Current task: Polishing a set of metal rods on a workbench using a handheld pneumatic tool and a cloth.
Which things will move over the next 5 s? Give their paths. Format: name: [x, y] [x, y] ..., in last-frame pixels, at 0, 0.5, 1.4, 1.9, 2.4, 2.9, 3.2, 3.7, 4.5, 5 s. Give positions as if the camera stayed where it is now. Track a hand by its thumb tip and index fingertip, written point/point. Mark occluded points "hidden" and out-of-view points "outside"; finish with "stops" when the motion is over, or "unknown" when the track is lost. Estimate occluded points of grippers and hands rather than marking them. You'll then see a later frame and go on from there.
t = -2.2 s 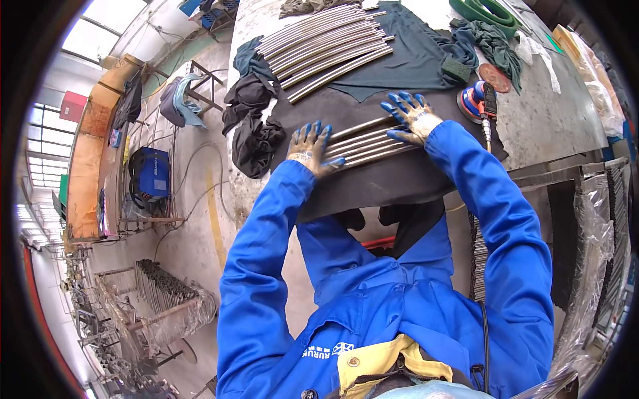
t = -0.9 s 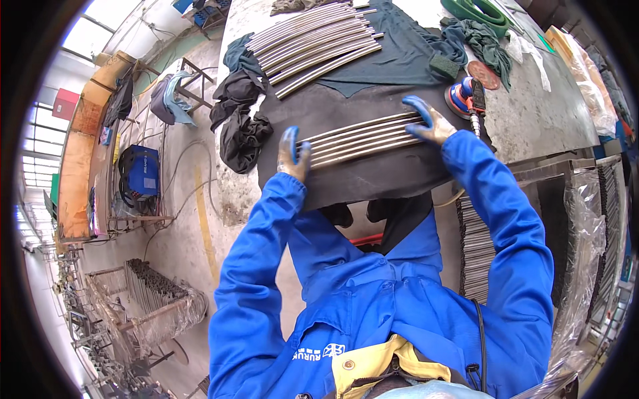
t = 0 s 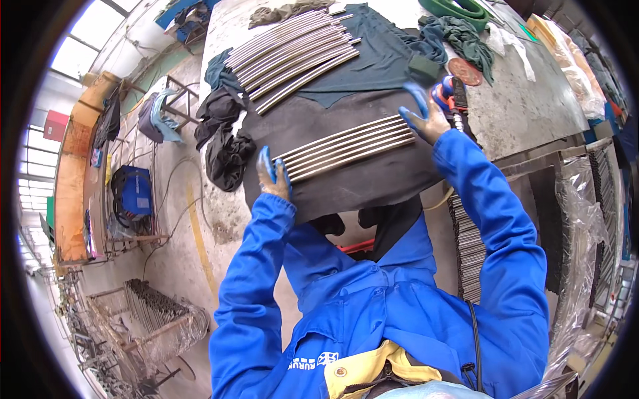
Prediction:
set of six steel rods: [344, 148] [356, 141] [344, 145] [341, 145] [345, 144] [346, 141] [346, 139] [348, 139] [350, 141] [345, 145]
blue and orange pneumatic sander: [448, 96] [453, 105] [380, 119] [370, 131] [393, 123] [386, 116] [394, 107] [384, 117] [397, 116] [378, 127]
left hand: [283, 161]/[268, 149] [319, 153]/[301, 130] [318, 148]/[303, 127] [318, 142]/[304, 122] [315, 154]/[299, 132] unknown
right hand: [406, 109]/[410, 83] [448, 103]/[457, 81] [378, 127]/[371, 99] [373, 131]/[366, 103] [394, 128]/[393, 100] [390, 119]/[388, 91] [399, 111]/[397, 86] [387, 120]/[384, 93] [399, 121]/[397, 91] [383, 132]/[378, 101]

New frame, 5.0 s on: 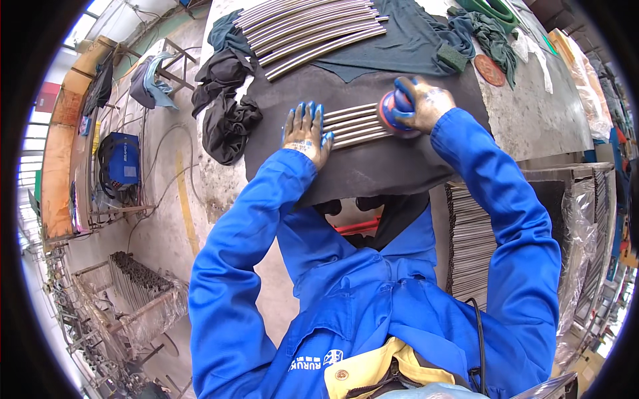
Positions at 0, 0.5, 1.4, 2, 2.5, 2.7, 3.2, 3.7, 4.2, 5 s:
set of six steel rods: [358, 125] [356, 125] [349, 116] [349, 116] [349, 116] [350, 116] [354, 116] hidden hidden hidden
blue and orange pneumatic sander: [400, 111] [392, 114] [382, 100] [386, 93] [395, 105] [391, 98] [401, 96] [406, 98] [417, 105] [419, 99]
left hand: [327, 135]/[317, 107] [328, 139]/[318, 111] [322, 113]/[310, 88] unknown
right hand: [402, 116]/[401, 84] [393, 120]/[392, 87] [382, 104]/[380, 75] [386, 94]/[386, 66] [395, 107]/[394, 76] [391, 99]/[391, 70] [403, 96]/[404, 68] [407, 99]/[408, 71] [419, 105]/[421, 77] [421, 98]/[423, 70]

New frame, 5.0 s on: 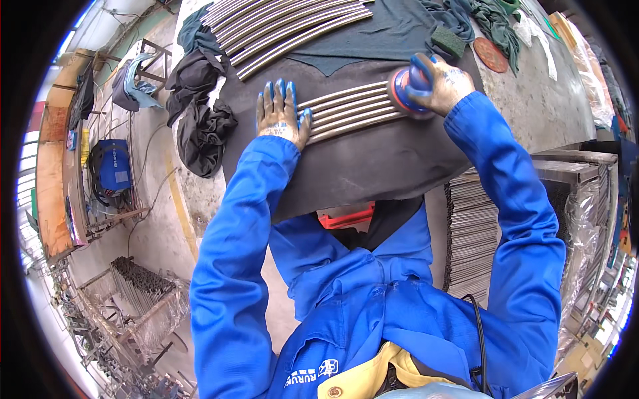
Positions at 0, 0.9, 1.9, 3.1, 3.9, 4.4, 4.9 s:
blue and orange pneumatic sander: [411, 91] [370, 102] [399, 106] [405, 81] [354, 92] [468, 88] [466, 82]
right hand: [414, 90]/[416, 58] [368, 97]/[366, 62] [397, 107]/[396, 71] [405, 89]/[404, 53] [353, 101]/[350, 68] [455, 87]/[464, 60] [448, 87]/[445, 51]

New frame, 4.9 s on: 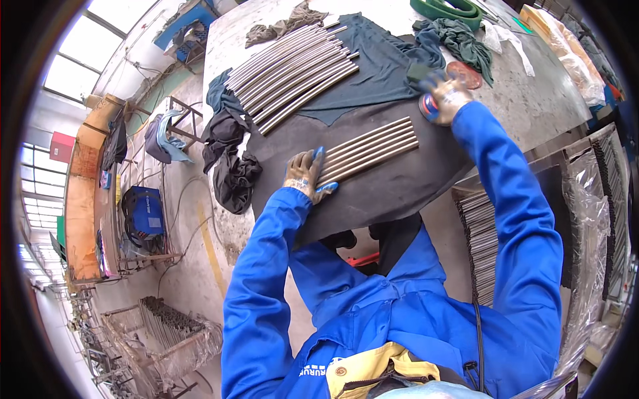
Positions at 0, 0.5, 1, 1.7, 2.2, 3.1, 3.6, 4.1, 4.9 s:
set of six steel rods: [359, 153] [353, 163] [347, 168] [337, 169] [350, 169] [358, 167] [357, 167] [358, 166] [362, 161]
dark gray wiping cloth: [236, 180] [236, 180] [236, 180] [317, 152] [381, 143] [427, 144] [429, 154] [421, 128] [335, 181]
left hand: [332, 185]/[322, 149] [314, 190]/[301, 161] [287, 174]/[270, 161] [317, 187]/[295, 151] [321, 185]/[310, 159] [311, 187]/[302, 163] stops
right hand: [433, 115]/[422, 84] [399, 149]/[391, 124] [402, 133]/[400, 114] [325, 157]/[316, 126] [404, 164]/[383, 135] [422, 144]/[419, 126] [432, 154]/[418, 125] [426, 124]/[406, 90] [335, 176]/[321, 159]

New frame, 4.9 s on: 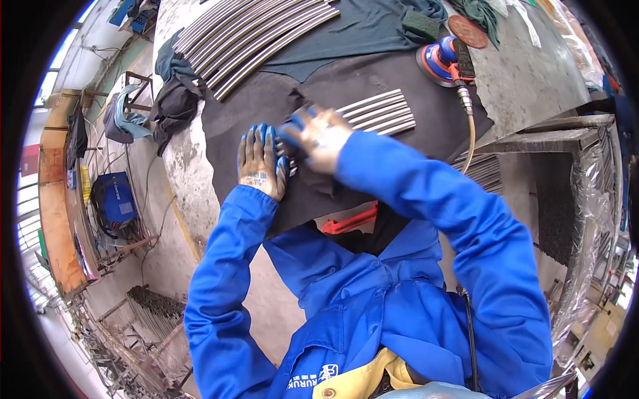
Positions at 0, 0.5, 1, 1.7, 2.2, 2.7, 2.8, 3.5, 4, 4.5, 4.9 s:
set of six steel rods: [344, 126] [329, 138] [333, 137] [338, 135] [341, 134] [338, 136] [337, 137] hidden hidden [331, 140] [331, 139]
dark gray wiping cloth: [312, 150] [399, 129] [383, 140] [300, 60] stops
green scouring pad: [420, 26] [420, 26] [420, 26] [418, 28] [416, 29] [415, 99] [402, 111] [331, 141] [358, 129] [383, 116] [359, 125]
right hand: [311, 146]/[293, 126] [397, 123]/[373, 100] [390, 120]/[371, 104] [382, 37]/[375, 7] [427, 39]/[420, 21] [436, 110]/[409, 82] [426, 125]/[399, 104] [360, 148]/[338, 139] [390, 137]/[363, 123] [400, 129]/[378, 121] [381, 135]/[360, 131]

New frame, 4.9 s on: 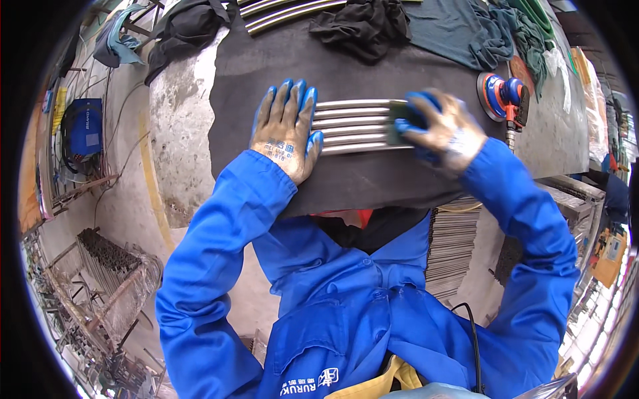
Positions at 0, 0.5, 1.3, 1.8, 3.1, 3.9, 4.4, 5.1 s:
set of six steel rods: [371, 125] [377, 124] [379, 121] [380, 120] hidden [379, 122] [385, 124] [371, 123]
dark gray wiping cloth: [361, 27] [361, 27] [358, 15] [380, 115] [404, 110] [400, 26] [388, 34] [388, 34]
green scouring pad: [409, 123] [440, 121] [473, 39] [473, 39] [473, 39] [473, 39] [459, 27] [406, 123]
right hand: [423, 140]/[405, 128] [449, 135]/[433, 118] [375, 31]/[362, 0] [379, 142]/[363, 104] [390, 132]/[392, 95] [408, 42]/[415, 9] [472, 43]/[473, 16] [419, 146]/[398, 120]

